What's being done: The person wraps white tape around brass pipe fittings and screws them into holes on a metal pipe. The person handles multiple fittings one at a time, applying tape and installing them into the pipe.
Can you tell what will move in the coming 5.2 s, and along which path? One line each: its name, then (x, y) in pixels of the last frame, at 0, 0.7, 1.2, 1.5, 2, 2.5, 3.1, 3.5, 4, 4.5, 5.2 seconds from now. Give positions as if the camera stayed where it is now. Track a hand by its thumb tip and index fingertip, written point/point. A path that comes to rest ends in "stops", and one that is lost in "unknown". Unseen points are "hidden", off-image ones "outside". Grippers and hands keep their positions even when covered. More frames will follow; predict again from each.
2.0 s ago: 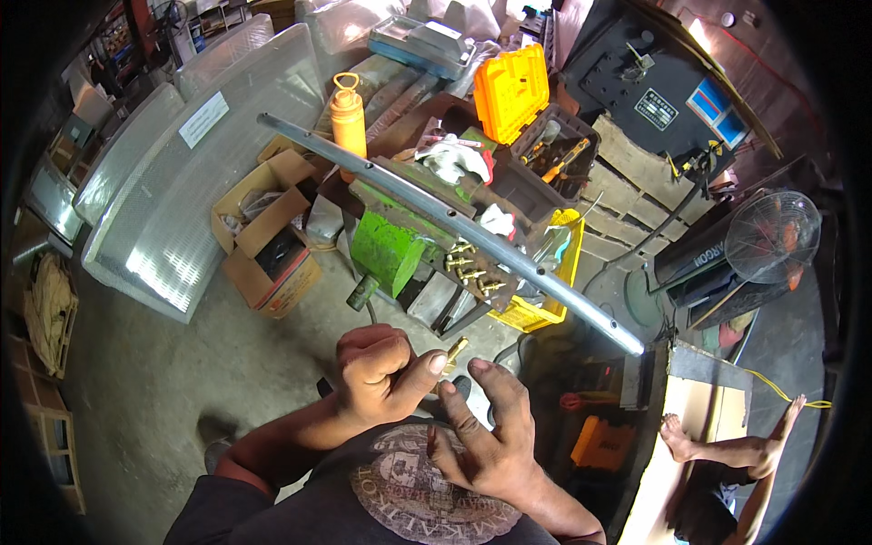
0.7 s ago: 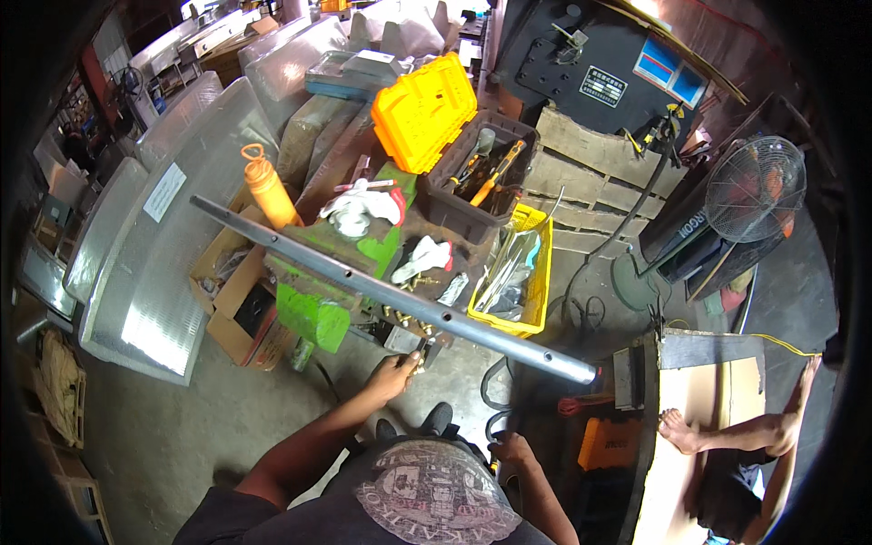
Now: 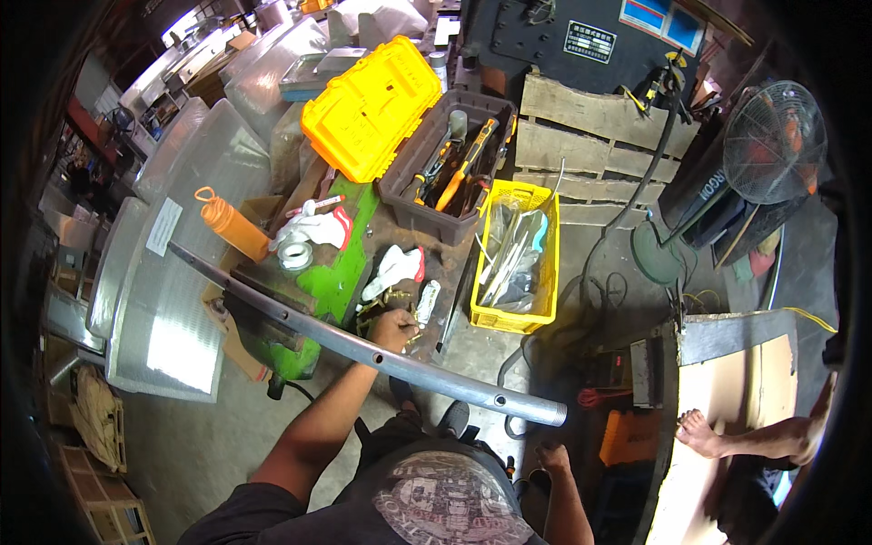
brass pipe fitting: (394, 296) (400, 296) (394, 292) (382, 327) (363, 381) (386, 378) hidden hidden hidden hidden hidden
silver-white sealant tube: (428, 301) (428, 301) (428, 301) (428, 301) (437, 295) (454, 306) (390, 421) (326, 441) (264, 506) (242, 511) (248, 506)
left hand: (417, 328)/(413, 325) (394, 297)/(397, 288) (395, 295)/(397, 287) (381, 333)/(394, 332) (365, 383)/(368, 383) (382, 369)/(391, 376) (387, 402)/(391, 402) (325, 426)/(332, 425) (266, 486)/(276, 484) (240, 493)/(253, 492) (246, 487)/(254, 486)
right hand: (537, 447)/(537, 446) (541, 452)/(542, 453) (542, 446)/(545, 444) (501, 392)/(508, 374) (443, 289)/(452, 266) (463, 301)/(470, 279) (397, 407)/(393, 377) (344, 425)/(333, 396) (282, 482)/(260, 457) (258, 489)/(240, 466) (260, 488)/(234, 471)

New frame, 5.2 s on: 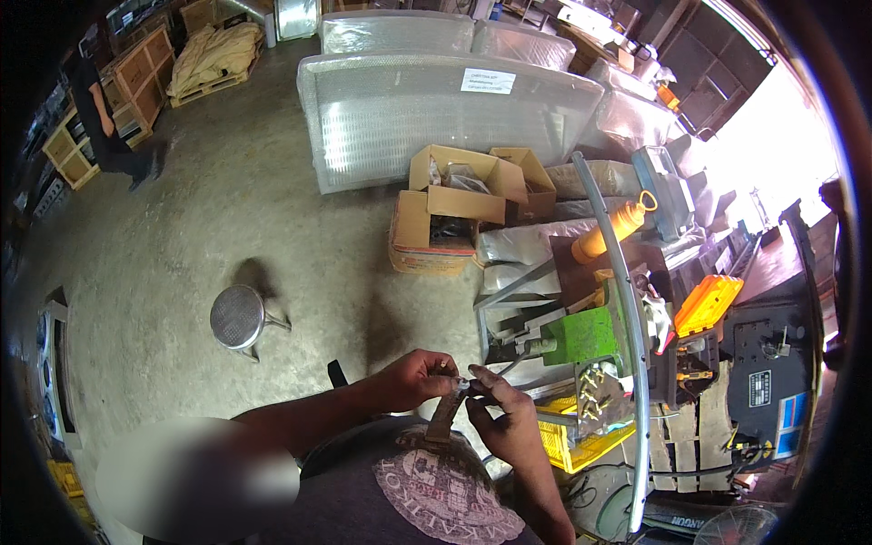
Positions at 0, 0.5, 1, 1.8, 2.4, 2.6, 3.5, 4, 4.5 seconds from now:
brass pipe fitting: hidden hidden hidden hidden (508, 412) (527, 402) (609, 408) (595, 444) (569, 442)
silver-white sealant tube: (447, 411) (447, 422) (448, 426) (524, 429) (618, 413) stops
left hand: (453, 388)/(450, 390) (453, 397)/(452, 399) (457, 397)/(456, 400) (507, 401)/(502, 405) (507, 427)/(509, 407) (531, 418)/(533, 395) (595, 425)/(614, 401) (572, 464)/(598, 467) (536, 463)/(556, 465)
right hand: (469, 406)/(470, 368) (475, 419)/(467, 383) (480, 437)/(486, 409) (507, 424)/(526, 403) (604, 415)/(612, 414) (599, 414)/(609, 414) (608, 441)/(616, 409) (585, 489)/(608, 417) (549, 518)/(575, 425)

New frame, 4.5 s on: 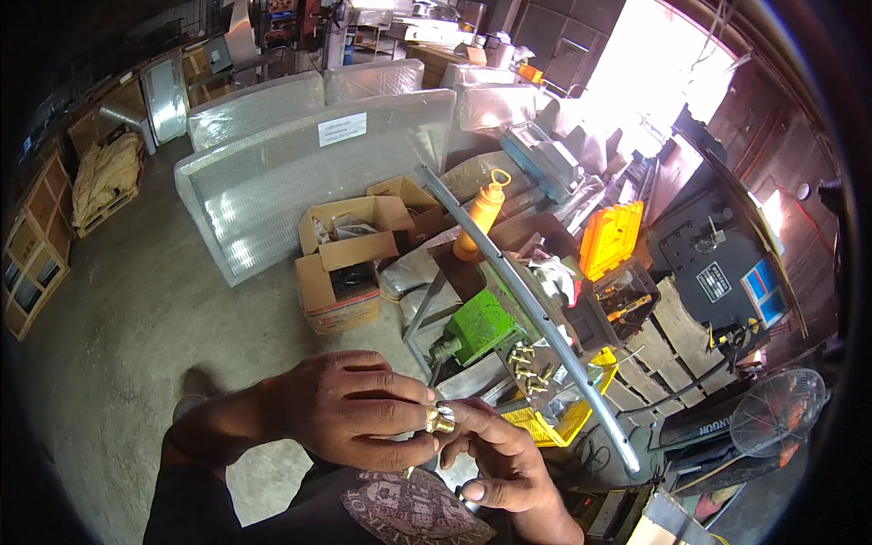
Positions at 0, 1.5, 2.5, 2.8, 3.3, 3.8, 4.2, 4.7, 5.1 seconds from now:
brass pipe fitting: (436, 421) (435, 385) (412, 405) (419, 401) (435, 409) (438, 389) (439, 399) (425, 410) (420, 421)
left hand: (412, 449)/(425, 445) (425, 391)/(433, 316) (424, 375)/(433, 335) (427, 378)/(435, 341) (433, 406)/(446, 385) (418, 417)/(417, 408) (418, 435)/(417, 434) (418, 426)/(423, 420) (419, 403)/(426, 387)
right hand: (459, 496)/(440, 404) (448, 462)/(443, 386) (428, 460)/(438, 393) (424, 448)/(437, 393) (427, 443)/(439, 398) (440, 465)/(443, 406) (462, 476)/(440, 413) (434, 481)/(434, 418) (420, 481)/(426, 419)

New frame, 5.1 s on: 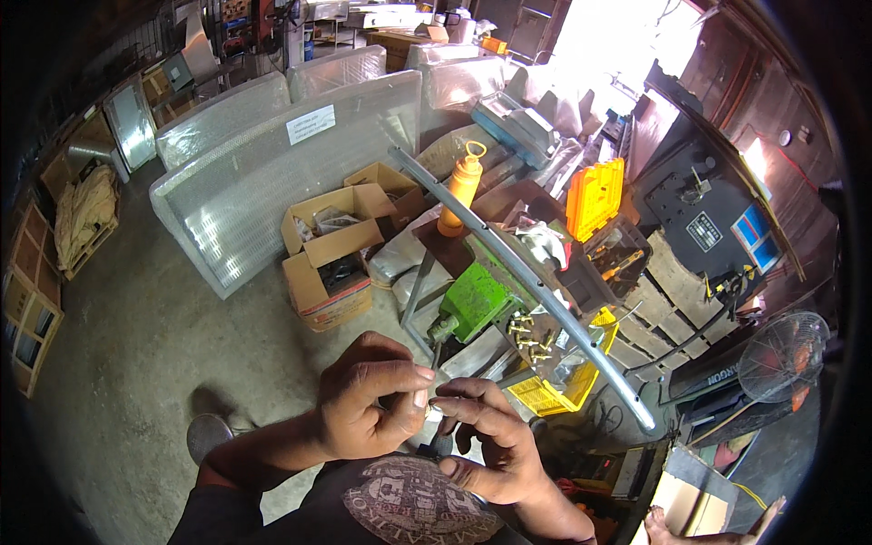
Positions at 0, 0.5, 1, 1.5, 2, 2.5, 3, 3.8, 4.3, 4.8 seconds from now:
brass pipe fitting: (428, 407) (408, 414) (405, 401) (485, 395) (560, 400) (538, 414) (536, 388) hidden hidden hidden
left hand: (424, 389)/(428, 371) (419, 372)/(423, 347) (413, 358)/(419, 334) (483, 370)/(482, 353) (645, 451)/(661, 440) (723, 473)/(716, 462) (730, 428)/(701, 419) (465, 390)/(474, 377) (512, 267)/(521, 253) (532, 270)/(533, 264)
right hand: (437, 469)/(434, 404) (433, 463)/(431, 401) (444, 449)/(451, 386) (479, 419)/(531, 365) (553, 419)/(585, 374) (538, 427)/(551, 414) (541, 377)/(552, 374) (534, 408)/(549, 396) (630, 428)/(636, 407) (613, 429)/(632, 404)

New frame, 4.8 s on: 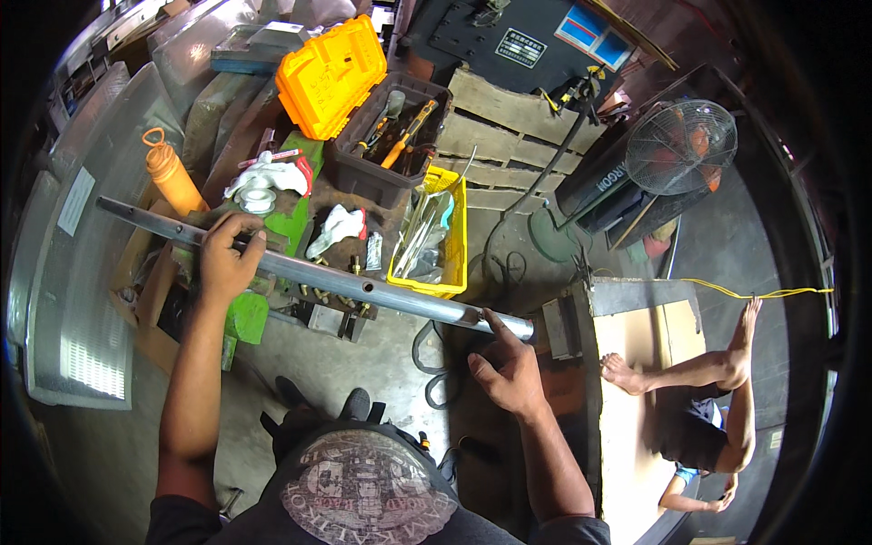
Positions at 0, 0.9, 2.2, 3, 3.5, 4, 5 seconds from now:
right hand: (473, 360)/(488, 311) (480, 359)/(485, 312) (460, 367)/(476, 321) (470, 368)/(495, 310) (471, 362)/(489, 312) (447, 379)/(477, 323) (453, 375)/(485, 316)

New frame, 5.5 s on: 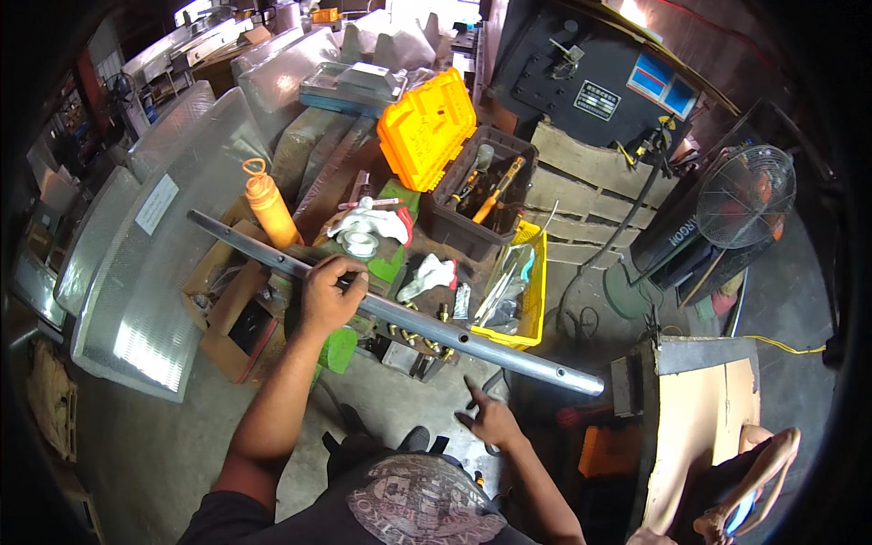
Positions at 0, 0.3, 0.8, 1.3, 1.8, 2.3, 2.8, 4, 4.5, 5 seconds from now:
left hand: (364, 275)/(362, 271) (365, 274)/(363, 271) (364, 273)/(362, 269) (362, 273)/(360, 269) (361, 275)/(360, 272) (363, 274)/(360, 271) (359, 273)/(357, 271) (366, 279)/(363, 275) (365, 296)/(364, 284) (368, 297)/(367, 287)
right hand: (459, 419)/(469, 376) (450, 390)/(466, 354) (452, 404)/(466, 364) (459, 397)/(468, 364) (442, 397)/(454, 359) (446, 394)/(453, 360) (451, 395)/(461, 365) (488, 442)/(495, 451) (482, 374)/(490, 365) (465, 311)/(474, 300)

